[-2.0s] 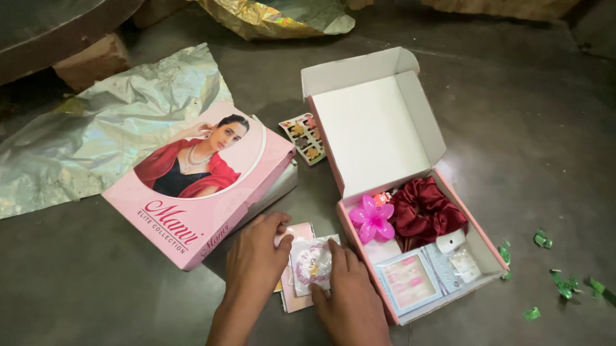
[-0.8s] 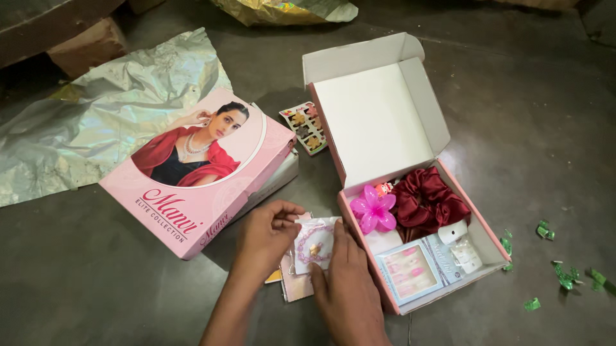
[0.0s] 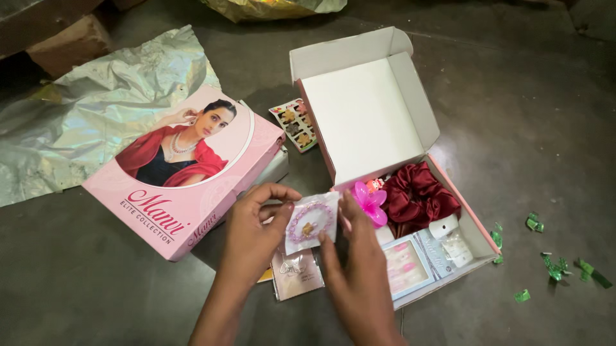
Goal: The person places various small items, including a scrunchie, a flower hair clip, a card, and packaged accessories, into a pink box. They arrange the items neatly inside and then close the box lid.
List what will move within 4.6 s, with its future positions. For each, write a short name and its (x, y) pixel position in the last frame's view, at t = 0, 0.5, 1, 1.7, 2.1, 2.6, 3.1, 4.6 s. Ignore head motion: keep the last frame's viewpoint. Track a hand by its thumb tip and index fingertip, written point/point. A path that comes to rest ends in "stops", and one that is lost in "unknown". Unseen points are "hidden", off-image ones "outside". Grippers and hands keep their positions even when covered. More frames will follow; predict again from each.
packaged pink bead bracelet: (312, 223) (319, 211) (332, 209) (410, 215) (422, 248) (394, 245) (388, 241) (389, 240)
open pink gift box: (384, 175) (384, 175) (384, 175) (384, 175) (392, 173) (393, 167) stops
left hand: (292, 205)/(296, 198) (286, 197)/(286, 185) (296, 198)/(293, 182) (365, 228)/(341, 205) (359, 232)/(339, 217) (360, 234)/(337, 220) (364, 243)/(342, 230) (365, 241)/(344, 229)
right hand: (322, 235)/(345, 194) (344, 223)/(365, 191) (358, 213)/(355, 195) (434, 211)/(425, 199) (443, 241)/(443, 230) (413, 245)/(417, 232) (406, 241)/(409, 230) (409, 237)/(395, 228)

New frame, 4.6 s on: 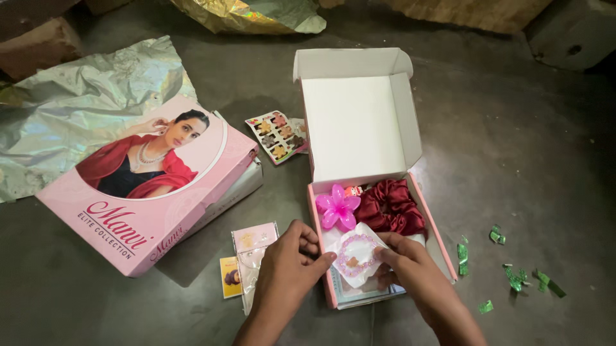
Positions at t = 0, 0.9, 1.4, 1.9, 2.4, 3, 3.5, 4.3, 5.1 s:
packaged pink bead bracelet: (358, 255) (347, 243) (347, 243) (354, 243) (349, 236) (348, 232) (348, 233) (346, 237) (344, 238)
left hand: (334, 256)/(315, 244) (331, 258)/(313, 246) (335, 257)/(314, 242) (342, 287)/(349, 268) (338, 285)/(346, 261) (339, 275)/(346, 255) (336, 276)/(339, 252) (338, 271)/(330, 250) (342, 316)/(338, 257)
right hand: (378, 251)/(366, 243) (368, 248)/(362, 241) (363, 249)/(375, 244) (367, 257)/(378, 246) (366, 266)/(372, 242) (357, 260)/(362, 249) (351, 262)/(355, 251) (353, 268)/(352, 237) (359, 260)/(363, 243)

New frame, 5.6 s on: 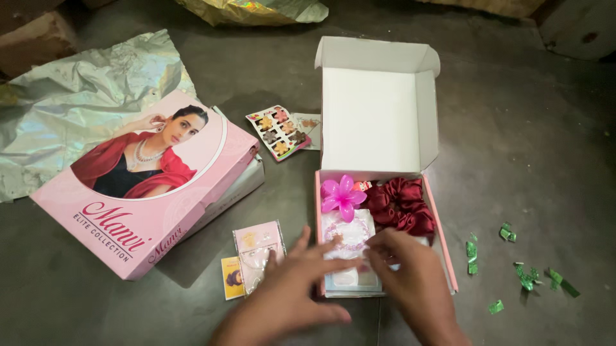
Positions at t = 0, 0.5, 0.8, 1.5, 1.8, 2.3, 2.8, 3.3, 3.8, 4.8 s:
open pink gift box: (373, 173) (373, 173) (373, 173) (373, 173) (373, 173) (373, 173) (373, 173) (373, 173) (373, 173) (388, 176)
packaged necklace on pink card: (259, 258) (272, 270) (273, 268) (279, 270) (276, 238) (290, 211) (366, 238) (387, 268) (385, 271) (360, 267)
left hand: (340, 323)/(357, 266) (272, 264)/(260, 215) (273, 259)/(265, 213) (276, 240)/(273, 226) (262, 213)/(253, 198) (267, 204)/(253, 188) (330, 233)/(322, 222) (356, 262)/(340, 242) (362, 267)/(341, 241) (338, 268)/(324, 235)
right hand: (370, 255)/(373, 247) (437, 225)/(433, 215) (432, 226)/(430, 215) (426, 230)/(422, 221) (405, 228)/(400, 218) (396, 237)/(389, 224) (433, 234)/(415, 227) (429, 264)/(424, 232) (417, 267)/(420, 248) (388, 273)/(409, 256)

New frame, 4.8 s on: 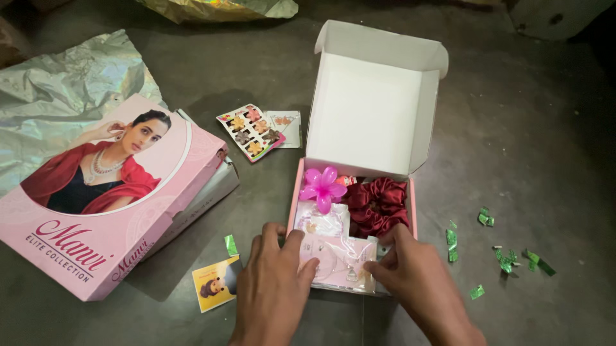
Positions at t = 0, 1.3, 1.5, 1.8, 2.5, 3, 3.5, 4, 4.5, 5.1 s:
packaged necklace on pink card: (336, 261) (339, 266) (341, 262) (351, 266) (365, 271) stops
dark red satin scrunchie: (377, 205) (377, 205) (377, 205) (375, 199) (412, 175) (409, 188) (399, 185) (400, 200) (400, 199) (386, 205)
left hand: (314, 263)/(300, 231) (338, 301)/(326, 242) (345, 297)/(329, 239) (353, 305)/(334, 240) (375, 192)/(364, 142) (370, 174)/(365, 164) (370, 170)/(365, 154) (371, 192)/(389, 177) (377, 204)/(380, 195) (354, 221)/(353, 194)
right hand: (366, 264)/(386, 246) (369, 289)/(350, 243) (375, 276)/(355, 242) (376, 229)/(388, 196) (437, 187)/(424, 181) (422, 201)/(432, 192) (406, 198)/(418, 206) (392, 221)/(403, 201) (393, 224)/(402, 216) (401, 212)/(407, 187)

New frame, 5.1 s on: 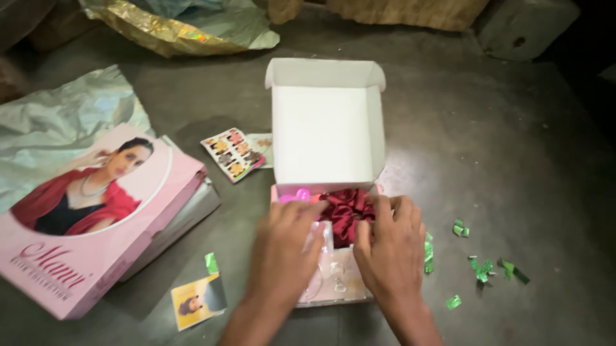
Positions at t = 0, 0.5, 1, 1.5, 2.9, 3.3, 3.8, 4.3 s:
small yellow portrait card: (199, 301) (201, 293) (214, 290) (280, 263) (348, 235) (337, 233) (354, 206) (358, 207)
left hand: (322, 231)/(321, 206) (195, 290)/(169, 281) (201, 268)/(207, 265) (259, 245)/(264, 239) (308, 224)/(312, 215) (327, 255)/(320, 219) (349, 227)/(337, 196) (354, 228)/(345, 191)
right hand: (366, 222)/(371, 197) (277, 261)/(273, 233) (248, 302)/(255, 269) (295, 273)/(300, 266) (358, 241)/(356, 221) (345, 245)/(346, 215) (365, 218)/(364, 191) (374, 218)/(370, 194)

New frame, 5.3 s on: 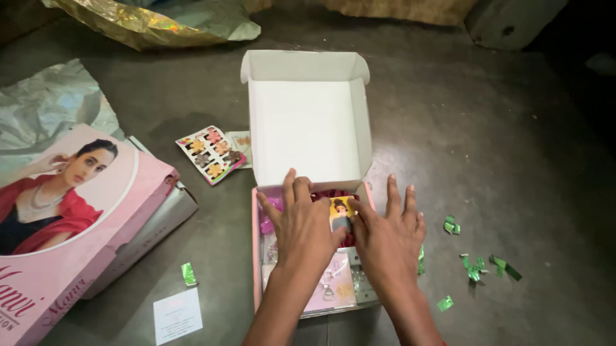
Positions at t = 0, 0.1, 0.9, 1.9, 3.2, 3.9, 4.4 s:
white thank-you card: (178, 315) (178, 315) (178, 315) (181, 306) (187, 280) (227, 247) (304, 234)
left hand: (342, 233)/(328, 209) (343, 235)/(327, 212) (343, 230)/(331, 199) (156, 342)/(143, 293) (142, 284)/(148, 265) (185, 261)/(195, 238) (272, 233)/(277, 219)
right hand: (352, 217)/(353, 199) (352, 217)/(353, 199) (356, 219)/(363, 187) (197, 330)/(197, 301) (184, 314)/(192, 286) (230, 284)/(239, 249) (303, 267)/(320, 236)

